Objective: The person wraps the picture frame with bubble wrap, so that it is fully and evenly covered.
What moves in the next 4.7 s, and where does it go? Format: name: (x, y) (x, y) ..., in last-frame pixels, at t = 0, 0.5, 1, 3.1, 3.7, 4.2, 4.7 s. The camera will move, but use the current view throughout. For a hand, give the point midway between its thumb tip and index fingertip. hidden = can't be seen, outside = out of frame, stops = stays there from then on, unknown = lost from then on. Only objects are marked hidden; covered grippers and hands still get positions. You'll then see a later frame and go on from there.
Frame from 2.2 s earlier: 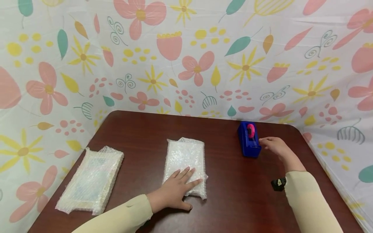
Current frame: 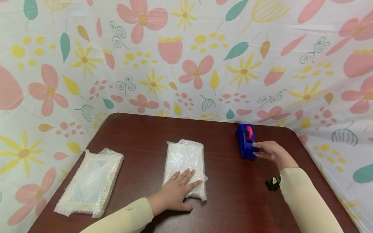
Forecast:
strip of clear pinkish tape: hidden (252, 142) (254, 142) hidden (263, 159) (258, 164) (255, 166)

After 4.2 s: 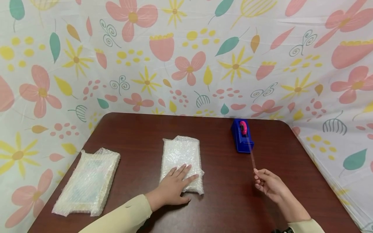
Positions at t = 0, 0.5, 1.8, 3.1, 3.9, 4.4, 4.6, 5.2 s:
strip of clear pinkish tape: (252, 157) (250, 159) (250, 159) (250, 159) (250, 162) (250, 162) (247, 166) (249, 162)
right hand: (261, 171) (256, 174) (260, 175) (256, 141) (251, 147) (251, 148) (248, 152) (248, 151)

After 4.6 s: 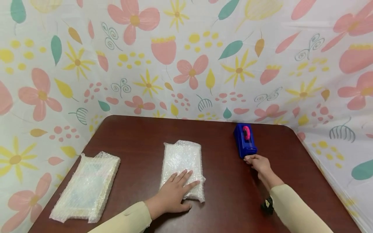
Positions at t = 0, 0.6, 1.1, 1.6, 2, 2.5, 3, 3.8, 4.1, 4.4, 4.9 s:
strip of clear pinkish tape: (250, 172) (252, 168) (248, 165) (227, 164) (202, 168) (184, 162) (181, 163) stops
right hand: (251, 157) (251, 156) (247, 151) (228, 151) (202, 155) (182, 155) (176, 158) (175, 158) (177, 157) (175, 158) (174, 159)

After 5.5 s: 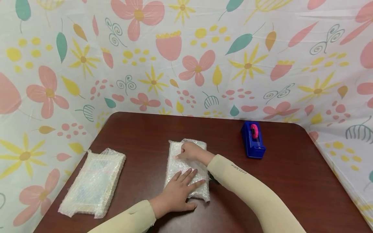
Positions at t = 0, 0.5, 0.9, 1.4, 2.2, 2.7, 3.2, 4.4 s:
right hand: (186, 158) (190, 161) (193, 161) (199, 161) (205, 166) (209, 167) (211, 169) (213, 169)

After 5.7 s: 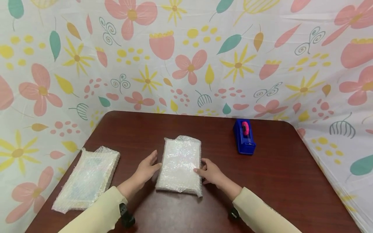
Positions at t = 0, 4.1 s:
bubble-wrapped picture frame: (181, 166) (85, 174)
left hand: (165, 157) (89, 149)
right hand: (204, 165) (143, 162)

